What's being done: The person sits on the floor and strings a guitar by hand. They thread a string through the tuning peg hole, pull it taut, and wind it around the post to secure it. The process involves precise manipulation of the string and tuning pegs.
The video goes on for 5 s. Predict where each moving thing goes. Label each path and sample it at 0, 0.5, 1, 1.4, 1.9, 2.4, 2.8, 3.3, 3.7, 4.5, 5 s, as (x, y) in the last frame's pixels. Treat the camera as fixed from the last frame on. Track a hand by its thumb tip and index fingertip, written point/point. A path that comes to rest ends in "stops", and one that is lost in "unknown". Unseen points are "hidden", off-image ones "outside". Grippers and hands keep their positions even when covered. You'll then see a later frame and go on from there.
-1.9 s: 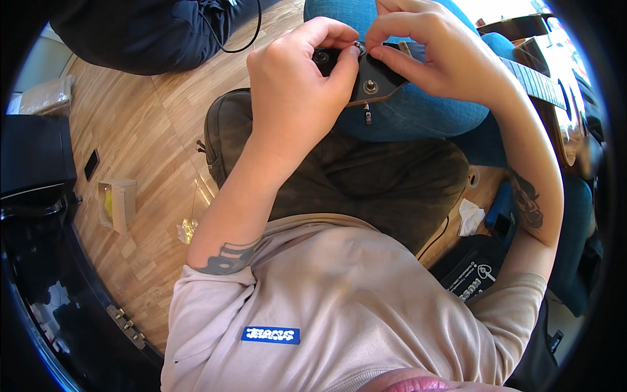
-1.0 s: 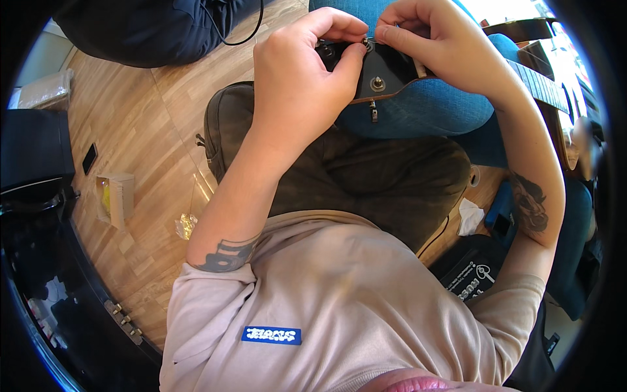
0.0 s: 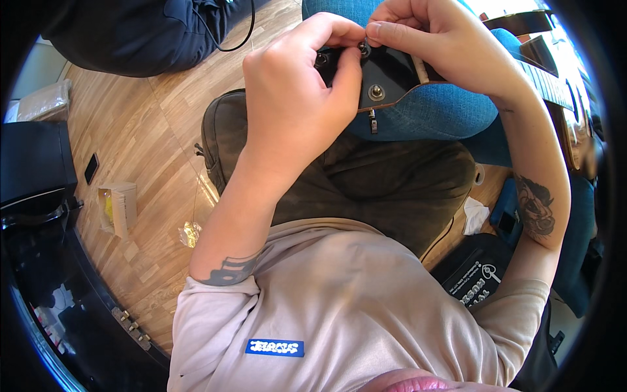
thin metal guitar string: (365, 37) (362, 37) (362, 39) (361, 40) (364, 42) (363, 47) (363, 46) (366, 48) (360, 49) (350, 43) (351, 44)
left hand: (355, 47)/(356, 36) (358, 53)/(358, 36) (347, 50)/(346, 42) (348, 51)/(346, 43) (354, 50)/(349, 38) (351, 50)/(346, 43) (350, 52)/(349, 44) (352, 50)/(350, 44) (352, 50)/(349, 47) (357, 49)/(343, 45) (359, 48)/(342, 44)
right hand: (371, 33)/(378, 49) (368, 35)/(375, 56) (370, 33)/(381, 58) (366, 34)/(377, 54) (377, 40)/(378, 39) (373, 47)/(381, 42) (374, 39)/(380, 36) (381, 49)/(379, 44) (370, 54)/(372, 50) (359, 42)/(355, 42) (363, 44)/(361, 38)

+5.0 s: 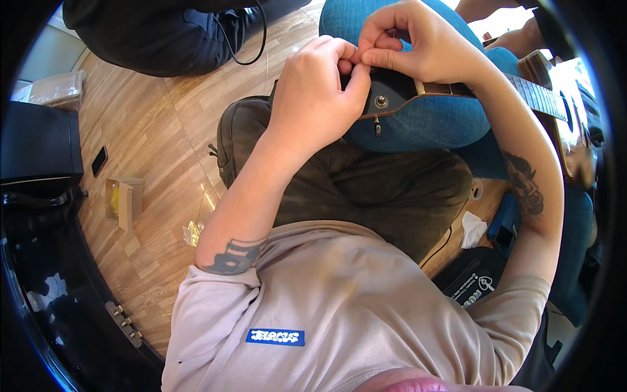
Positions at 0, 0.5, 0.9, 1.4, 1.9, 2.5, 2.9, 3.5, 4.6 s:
acoustic guitar: (529, 93) (529, 93) (529, 93) (529, 93) (529, 93) (529, 93) (529, 93) (531, 90) (518, 85)
thin metal guitar string: (361, 60) (358, 61) (361, 58) (366, 60) (370, 63) (369, 62) (366, 65) (373, 68) (378, 74)
right hand: (371, 60)/(369, 55) (364, 59)/(371, 55) (364, 58)/(381, 57) (372, 56)/(392, 57) (381, 60)/(392, 58) (388, 65)/(384, 64) (388, 80)/(390, 75) (393, 88)/(403, 91) (400, 89)/(390, 77)

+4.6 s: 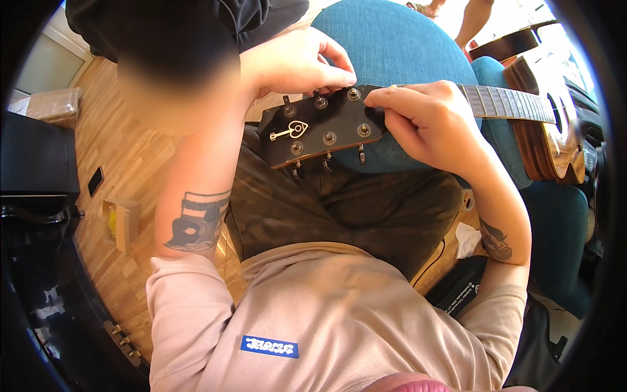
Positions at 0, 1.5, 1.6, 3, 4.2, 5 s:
acoustic guitar: (502, 103) (505, 129) (504, 129) (499, 126) (512, 130) (512, 129)
thin metal guitar string: (363, 100) (378, 134) (377, 135) (371, 126) (365, 125) (351, 125)
metal tuning peg: (353, 91) (362, 129) stops
left hand: (347, 85)/(347, 84) (357, 110)/(359, 118) (356, 106)/(359, 115) (354, 126)/(357, 119) (346, 130)/(338, 124) (346, 136)/(337, 128)
right hand: (385, 114)/(375, 103) (403, 141)/(390, 138) (402, 142)/(390, 138) (383, 130)/(383, 124) (380, 128)/(380, 123) (370, 129)/(380, 123)

